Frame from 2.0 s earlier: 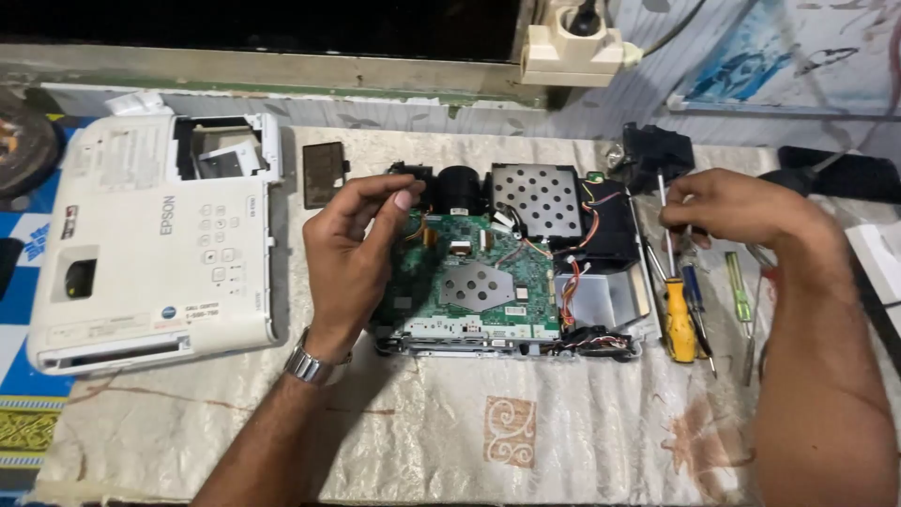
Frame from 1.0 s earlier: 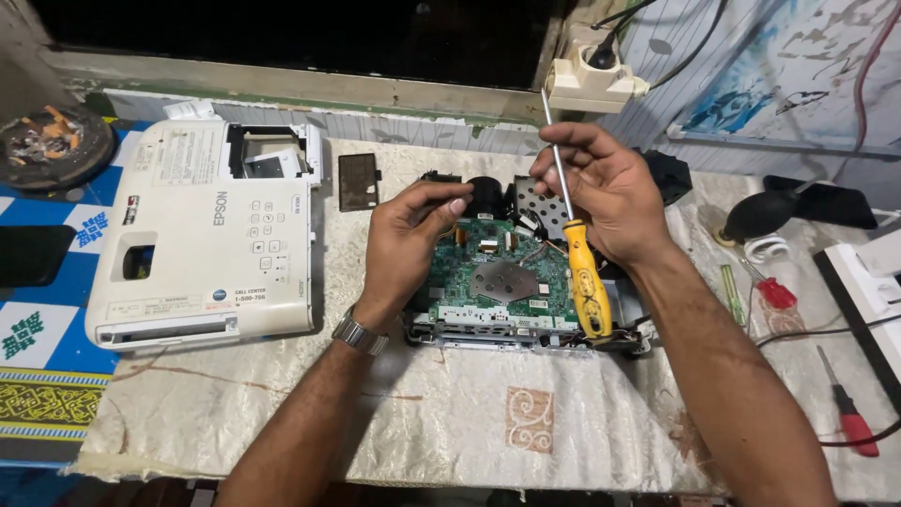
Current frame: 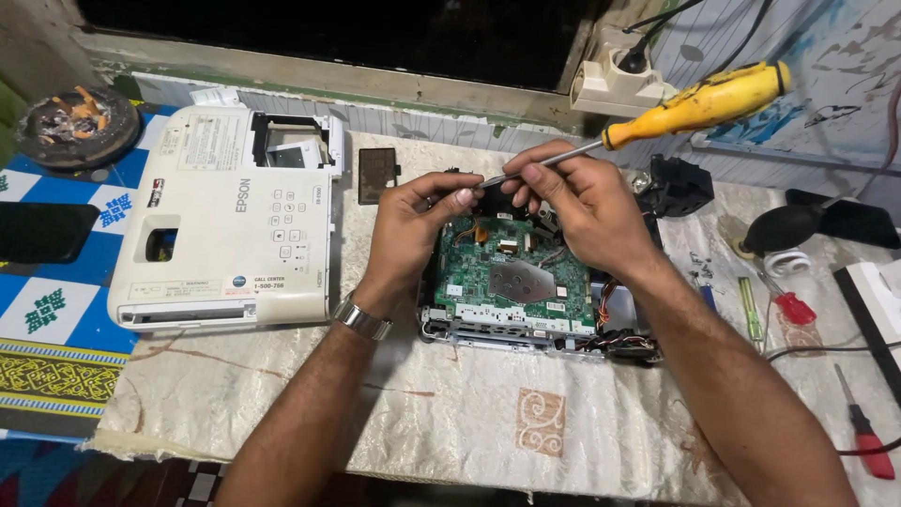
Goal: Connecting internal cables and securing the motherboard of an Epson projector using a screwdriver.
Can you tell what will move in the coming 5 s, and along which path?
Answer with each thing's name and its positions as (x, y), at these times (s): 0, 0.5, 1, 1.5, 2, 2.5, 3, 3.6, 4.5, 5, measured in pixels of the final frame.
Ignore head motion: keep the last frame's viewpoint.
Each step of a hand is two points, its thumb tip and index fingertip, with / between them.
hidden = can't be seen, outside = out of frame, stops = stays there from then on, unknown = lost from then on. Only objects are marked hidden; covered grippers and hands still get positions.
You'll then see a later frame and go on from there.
yellow-handled screwdriver: (633, 130) (517, 78) (479, 95) (476, 99) (470, 100) (451, 109) (464, 109) (460, 113) (462, 124) (454, 97)
left hand: (472, 191)/(477, 174) (442, 192)/(459, 174) (438, 196)/(458, 180) (440, 197)/(457, 181) (448, 198)/(458, 186) (455, 199)/(459, 187) (454, 200)/(458, 187) (454, 198)/(460, 191) (459, 202)/(460, 188) (437, 201)/(462, 187)
right hand: (529, 167)/(505, 167) (475, 147)/(468, 163) (457, 167)/(459, 186) (460, 168)/(459, 189) (459, 170)/(460, 190) (445, 178)/(458, 191) (446, 162)/(461, 179) (445, 158)/(448, 166) (442, 103)/(448, 56) (431, 107)/(460, 67)

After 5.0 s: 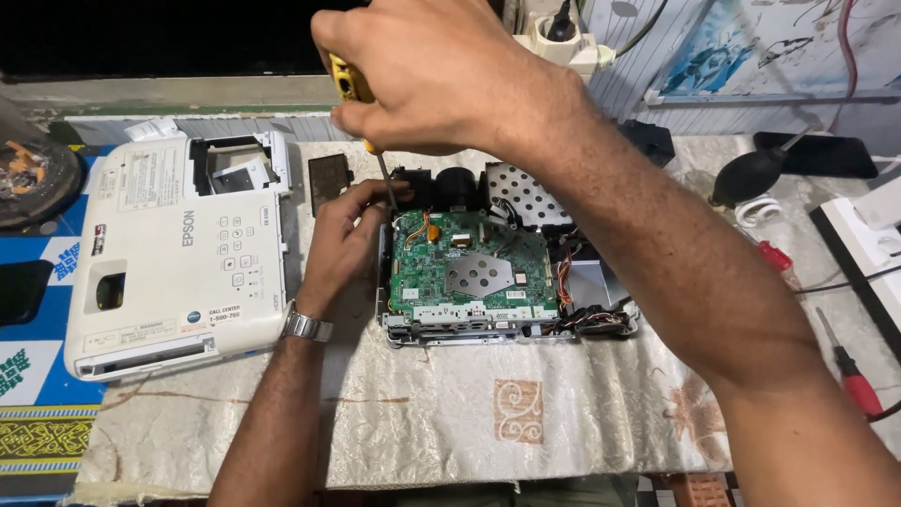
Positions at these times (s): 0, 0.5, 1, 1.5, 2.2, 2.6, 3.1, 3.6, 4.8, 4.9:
yellow-handled screwdriver: (360, 99) (362, 90) (512, 82) (689, 73) (695, 73) (699, 83) (692, 91) (698, 88) (685, 104) (694, 107)
left hand: (381, 204)/(406, 186) (381, 205)/(405, 186) (398, 201)/(392, 152) (466, 246)/(477, 233) (463, 250)/(479, 233) (455, 240)/(479, 223) (455, 245)/(480, 197) (413, 222)/(430, 170) (446, 240)/(455, 192) (455, 244)/(460, 197)
right hand: (338, 113)/(360, 66) (355, 100)/(365, 62) unknown

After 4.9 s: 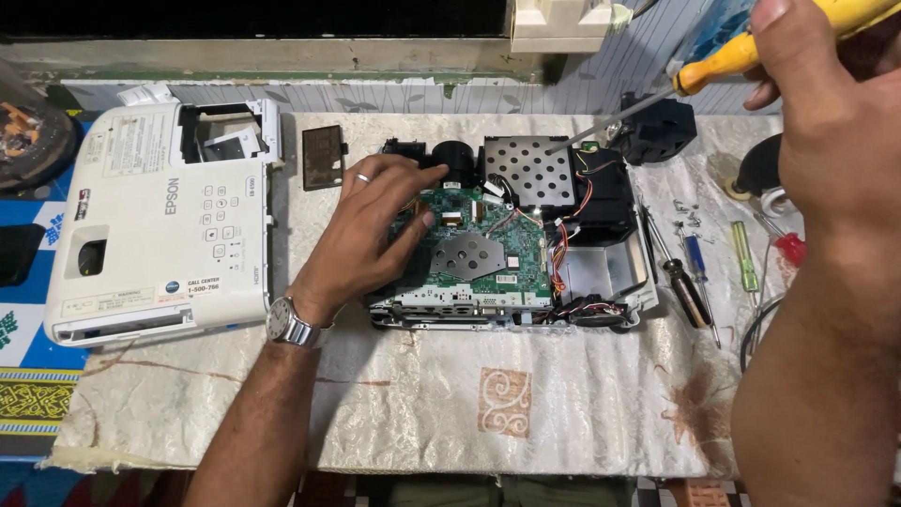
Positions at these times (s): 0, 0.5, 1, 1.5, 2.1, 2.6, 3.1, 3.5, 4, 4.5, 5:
yellow-handled screwdriver: (710, 69) (699, 69) (788, 93) (806, 96) (762, 107) (815, 82) (736, 118) (665, 138) (661, 138) (632, 138) (639, 167)
small metal screw: hidden hidden hidden hidden (697, 195) (654, 174) (526, 212) (487, 229) (483, 226) (484, 232) hidden
left hand: (436, 221)/(444, 170) (442, 227)/(457, 189) (440, 209)/(453, 176) (464, 208)/(474, 196) (432, 200)/(438, 191) (457, 212)/(464, 198) (500, 255)/(494, 217) (491, 248)/(488, 226) (488, 242)/(484, 225) (490, 248)/(484, 234) (525, 292)/(515, 271)
right hand: (778, 4)/(774, 35) outside/(775, 3) (832, 20)/(874, 39) (834, 39)/(866, 64) (763, 64)/(809, 74) (881, 23)/(852, 26) (837, 24)/(757, 76) (780, 55)/(770, 18) (776, 55)/(765, 24) (652, 105)/(675, 85) (648, 136)/(687, 103)

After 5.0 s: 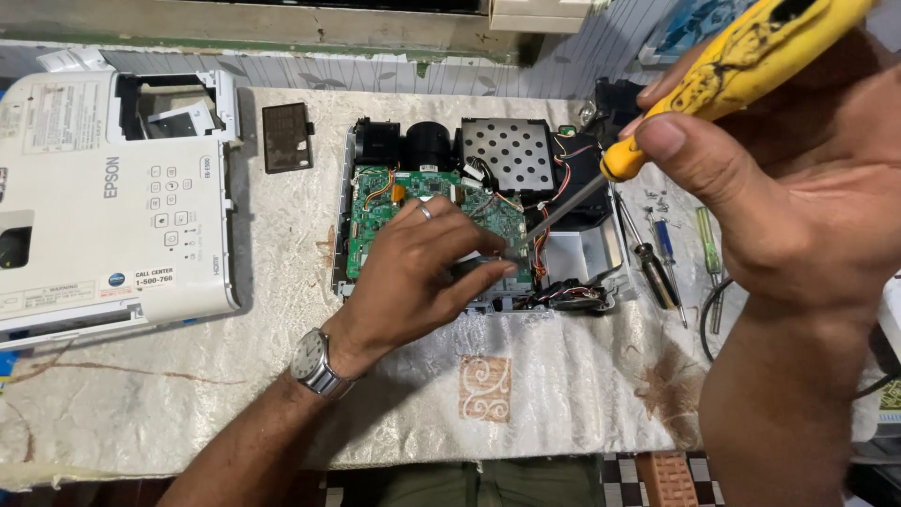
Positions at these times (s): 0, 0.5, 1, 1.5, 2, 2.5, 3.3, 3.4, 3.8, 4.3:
yellow-handled screwdriver: (633, 149) (558, 206) (543, 223) (537, 230) (538, 237) (533, 233) (525, 245) (522, 253) (552, 234) (571, 241)
left hand: (512, 278)/(500, 257) (480, 325)/(506, 259) (486, 321)/(500, 258) (484, 316)/(503, 253) (485, 316)/(501, 256) (487, 315)/(504, 249) (482, 310)/(498, 257) (479, 312)/(502, 250) (475, 308)/(502, 258) (489, 312)/(504, 264)
right hand: (645, 117)/(684, 83) (535, 229)/(605, 111) (523, 245)/(577, 144) (517, 256)/(556, 157) (525, 280)/(542, 191) (508, 261)/(549, 183) (544, 235)/(511, 189) (540, 256)/(504, 196) (515, 261)/(561, 216) (524, 254)/(607, 223)

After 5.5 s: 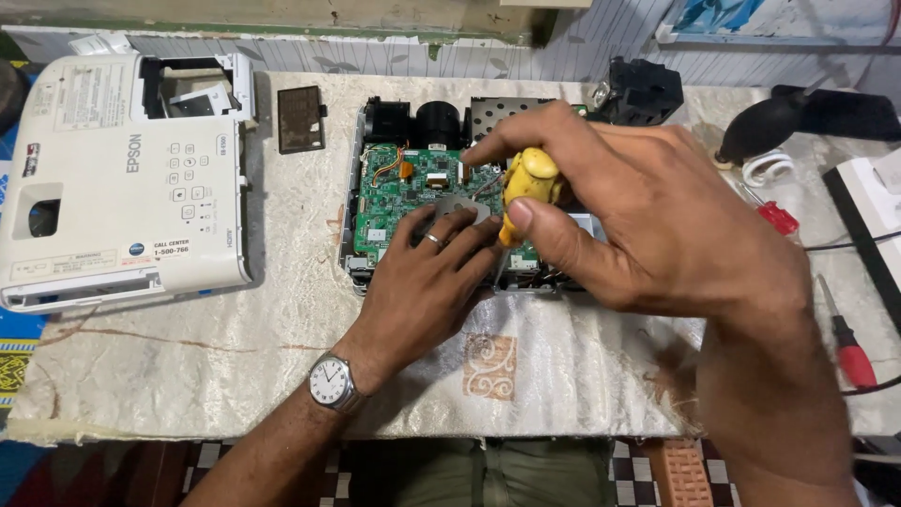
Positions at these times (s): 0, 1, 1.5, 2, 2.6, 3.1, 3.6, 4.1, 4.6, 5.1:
yellow-handled screwdriver: (515, 211) (528, 214) (545, 191) (826, 90) (754, 78) (765, 69) (815, 81) (751, 79) (683, 77) (601, 89)
small metal screw: hidden hidden hidden hidden (683, 172) (667, 159) (625, 177) (575, 177) (433, 162) (375, 153)
left hand: (484, 271)/(502, 240) (486, 279)/(499, 247) (481, 279)/(507, 243) (529, 305)/(544, 241) (607, 245)/(604, 217) (591, 230)/(591, 209) (598, 200)/(605, 166) (571, 187)/(582, 168) (422, 168)/(425, 163) (356, 148)/(375, 164)
right hand: (513, 214)/(496, 148) (469, 252)/(568, 181) (485, 202)/(577, 170) (880, 9)/outside (751, 34)/(789, 39) (783, 19)/(811, 39) outside/(836, 39) unknown

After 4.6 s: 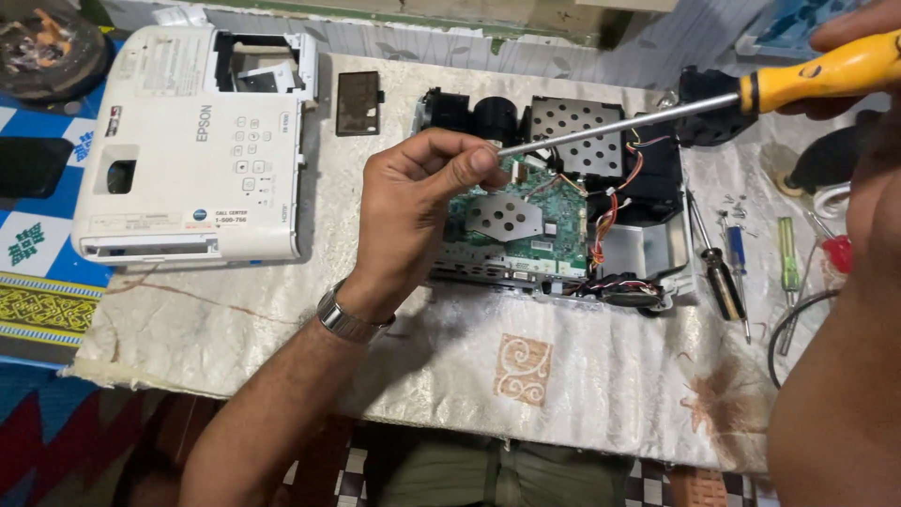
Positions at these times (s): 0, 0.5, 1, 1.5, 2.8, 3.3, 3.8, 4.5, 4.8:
yellow-handled screwdriver: (774, 89) (685, 94) (685, 100) (679, 98) (620, 143) (511, 207) (472, 225) (434, 201) (420, 199)
small metal screw: (498, 154) (442, 139) (446, 145) (448, 144) (451, 223) hidden hidden hidden hidden
left hand: (491, 158)/(493, 154) (425, 132)/(440, 150) (426, 126)/(440, 151) (432, 130)/(442, 156) (386, 131)/(461, 157) (451, 257)/(472, 242) (447, 267)/(461, 255) (433, 265)/(448, 251) (428, 265)/(445, 244)
right hand: outside/(838, 34) (829, 51)/(742, 51) (839, 129)/(746, 58) (817, 55)/(735, 54) (653, 87)/(657, 109) (523, 174)/(586, 64) (475, 207)/(528, 124) (422, 236)/(439, 100) (395, 229)/(411, 133)

